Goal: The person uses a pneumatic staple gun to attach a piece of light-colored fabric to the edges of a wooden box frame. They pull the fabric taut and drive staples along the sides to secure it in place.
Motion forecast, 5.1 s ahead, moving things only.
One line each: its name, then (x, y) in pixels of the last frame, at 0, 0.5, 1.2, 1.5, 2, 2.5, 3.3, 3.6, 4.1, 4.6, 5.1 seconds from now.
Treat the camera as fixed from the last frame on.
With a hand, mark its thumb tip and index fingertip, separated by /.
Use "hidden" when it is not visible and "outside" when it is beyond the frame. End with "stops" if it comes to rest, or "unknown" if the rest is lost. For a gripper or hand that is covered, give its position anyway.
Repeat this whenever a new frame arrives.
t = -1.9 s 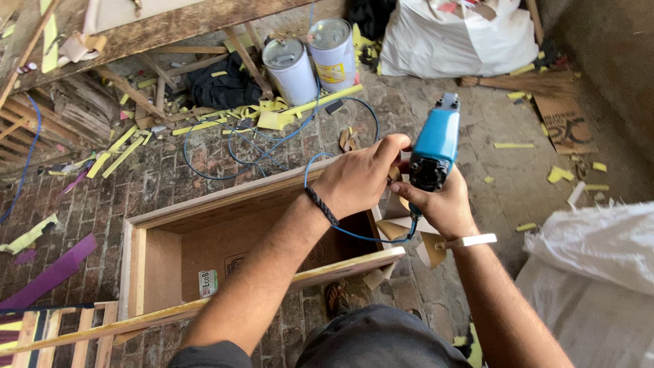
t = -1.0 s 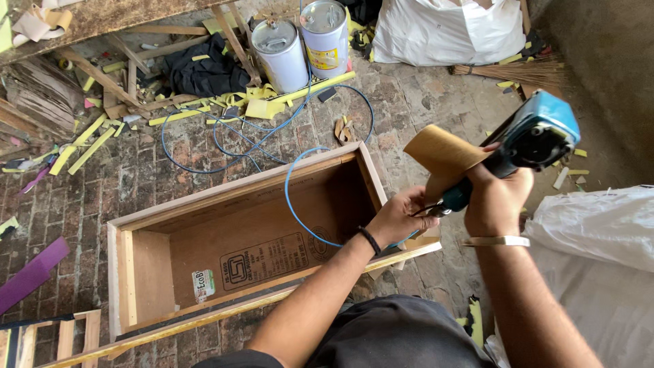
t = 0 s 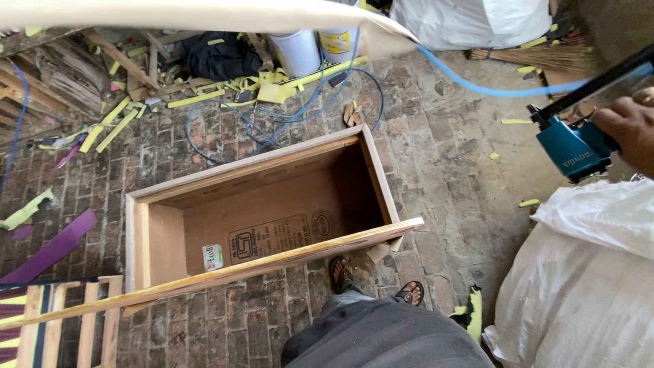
blue pneumatic staple gun: (582, 138) (529, 167) (435, 198) (438, 204) (450, 213) (470, 216) (435, 221) (435, 226) (425, 232) (424, 266) (422, 267)
long beige fabric strip: (325, 231) (228, 300) (368, 236) (380, 235) (341, 230) (374, 230) (386, 236) (387, 236) (373, 247) (376, 247) (371, 245)
right hand: (603, 133)/(598, 124) (543, 173)/(537, 163) (427, 224)/(435, 207) (427, 223)/(435, 217) (436, 225)/(439, 221) (444, 226)/(451, 224) (417, 228)/(421, 231) (416, 228)/(417, 231) (414, 242)/(421, 242) (415, 274)/(409, 259) (412, 277)/(407, 262)

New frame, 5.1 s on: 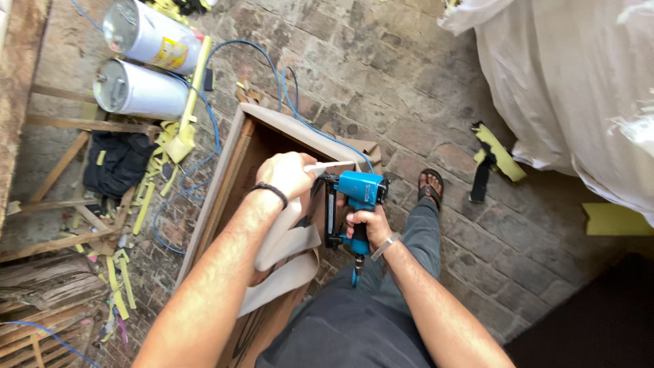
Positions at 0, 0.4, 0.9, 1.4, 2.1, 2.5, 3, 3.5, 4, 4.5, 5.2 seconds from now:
blue pneumatic staple gun: (357, 197) (359, 201) (320, 228) (285, 328) outside outside outside outside outside outside outside
long beige fabric strip: (284, 235) (273, 233) (258, 242) (235, 316) outside outside outside outside outside outside outside
left hand: (313, 174)/(315, 160) (279, 219)/(276, 209) (253, 260)/(264, 242) outside/(246, 347) outside outside outside outside outside outside outside
right hand: (354, 218)/(343, 206) (351, 221)/(353, 217) (295, 244)/(296, 240) (256, 349)/(267, 338) outside outside outside outside outside outside outside

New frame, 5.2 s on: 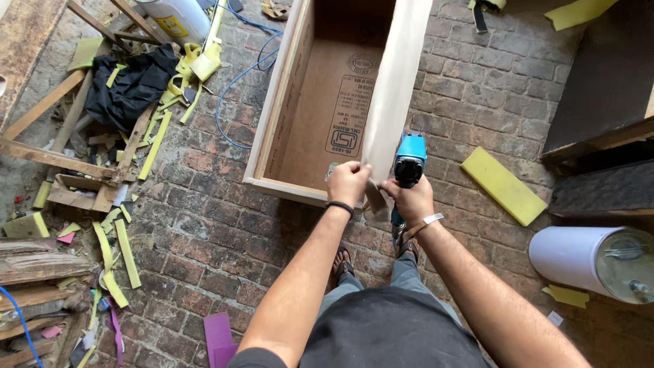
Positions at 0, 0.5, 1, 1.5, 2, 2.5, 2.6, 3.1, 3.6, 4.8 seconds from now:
blue pneumatic staple gun: (409, 164) (426, 176) (407, 173) (414, 175) (410, 171) (396, 167) (396, 167) (409, 191) (457, 166) outside
long beige fabric strip: (393, 92) (394, 101) (398, 96) (396, 104) (396, 102) (408, 80) (407, 78) (408, 82) (415, 53) outside
left hand: (370, 166)/(364, 172) (367, 181)/(366, 185) (370, 182)/(374, 166) (367, 183)/(371, 175) (365, 182)/(370, 173) (389, 173)/(379, 171) (388, 172)/(377, 177) (387, 184)/(378, 178) (386, 188)/(375, 175) outside
right hand: (385, 185)/(393, 181) (397, 189)/(405, 189) (383, 188)/(389, 188) (392, 192)/(398, 188) (390, 191)/(396, 186) (385, 189)/(390, 178) (388, 189)/(394, 181) (412, 211)/(411, 203) (457, 189)/(446, 172) outside

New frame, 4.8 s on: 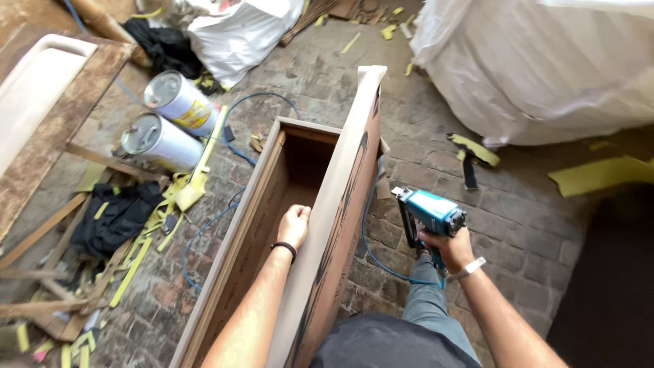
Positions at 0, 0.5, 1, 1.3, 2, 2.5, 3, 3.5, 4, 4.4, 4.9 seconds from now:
blue pneumatic staple gun: (429, 218) (432, 134) (395, 128) (420, 104) (411, 84) (409, 91) (416, 95) (405, 96) (419, 88) (411, 86) (415, 89)
long beige fabric strip: (327, 204) (365, 121) (359, 118) (361, 105) (371, 89) (370, 92) (365, 105) (360, 109) (364, 104) (360, 109) (368, 99)
left hand: (309, 207)/(308, 210) (376, 109)/(370, 97) (362, 122)/(354, 95) (377, 66)/(371, 58) (382, 73)/(379, 63) (383, 76)/(378, 65) (378, 81)/(371, 69) (376, 84)/(373, 64) (383, 70)/(372, 72) (377, 80)/(372, 73) (384, 80)/(370, 61)
right hand: (420, 236)/(425, 225) (424, 146)/(425, 137) (395, 141)/(390, 132) (416, 118)/(414, 108) (411, 92)/(406, 87) (409, 101)/(404, 97) (414, 105)/(412, 104) (403, 105)/(401, 100) (416, 99)/(412, 92) (409, 97)/(403, 92) (413, 98)/(407, 94)

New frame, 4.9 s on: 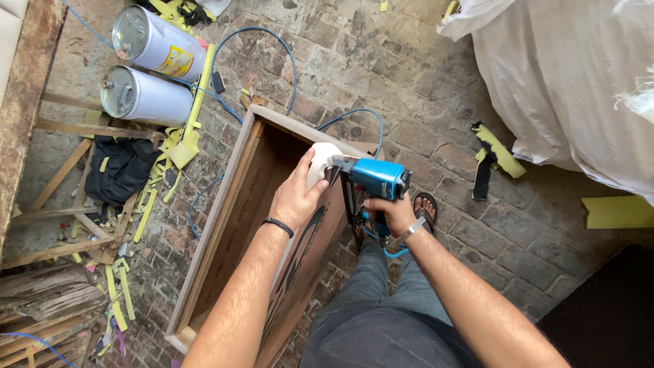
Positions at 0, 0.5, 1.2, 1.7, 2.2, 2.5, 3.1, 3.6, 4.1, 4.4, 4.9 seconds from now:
blue pneumatic staple gun: (375, 184) (375, 183) (368, 186) (364, 192) (350, 207) (345, 227) (341, 245) (334, 266) (309, 294) (295, 325) (276, 360)
long beige fabric strip: (294, 220) (291, 221) (288, 229) (286, 240) (270, 263) (263, 282) (263, 272) (260, 287) (255, 299) (251, 311) (228, 362)
left hand: (325, 183)/(311, 147) (323, 181)/(311, 146) (321, 184)/(312, 148) (319, 189)/(307, 150) (300, 221)/(292, 185) (296, 232)/(284, 198) (273, 198)/(271, 200) (267, 287)/(240, 253) (244, 343)/(235, 323) (238, 357)/(233, 338) outside
right hand: (366, 203)/(363, 188) (369, 200)/(364, 185) (360, 204)/(355, 194) (359, 212)/(359, 198) (344, 225)/(342, 211) (334, 245)/(333, 226) (329, 263)/(329, 243) (324, 285)/(324, 264) (300, 311)/(300, 297) (287, 339)/(286, 325) outside/(267, 363)

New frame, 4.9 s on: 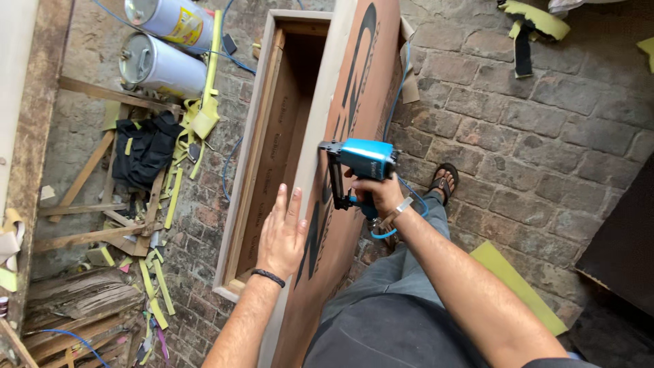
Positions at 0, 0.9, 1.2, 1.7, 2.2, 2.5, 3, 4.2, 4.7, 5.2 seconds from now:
blue pneumatic staple gun: (363, 166) (335, 271) (324, 307) (313, 349) outside outside outside (449, 298) (468, 148) outside
long beige fabric strip: (310, 158) (297, 184) (297, 196) (296, 210) (296, 219) (296, 219) (296, 218) (327, 122) (364, 114) (364, 114)
left hand: (302, 221)/(297, 187) (276, 339)/(268, 315) (273, 342)/(263, 321) outside outside outside outside (270, 274)/(275, 273) (292, 125)/(307, 134) outside
right hand: (354, 185)/(352, 175) (328, 291)/(327, 282) (318, 322)/(315, 312) outside/(303, 356) outside outside outside (443, 321)/(453, 316) (454, 160)/(465, 156) outside

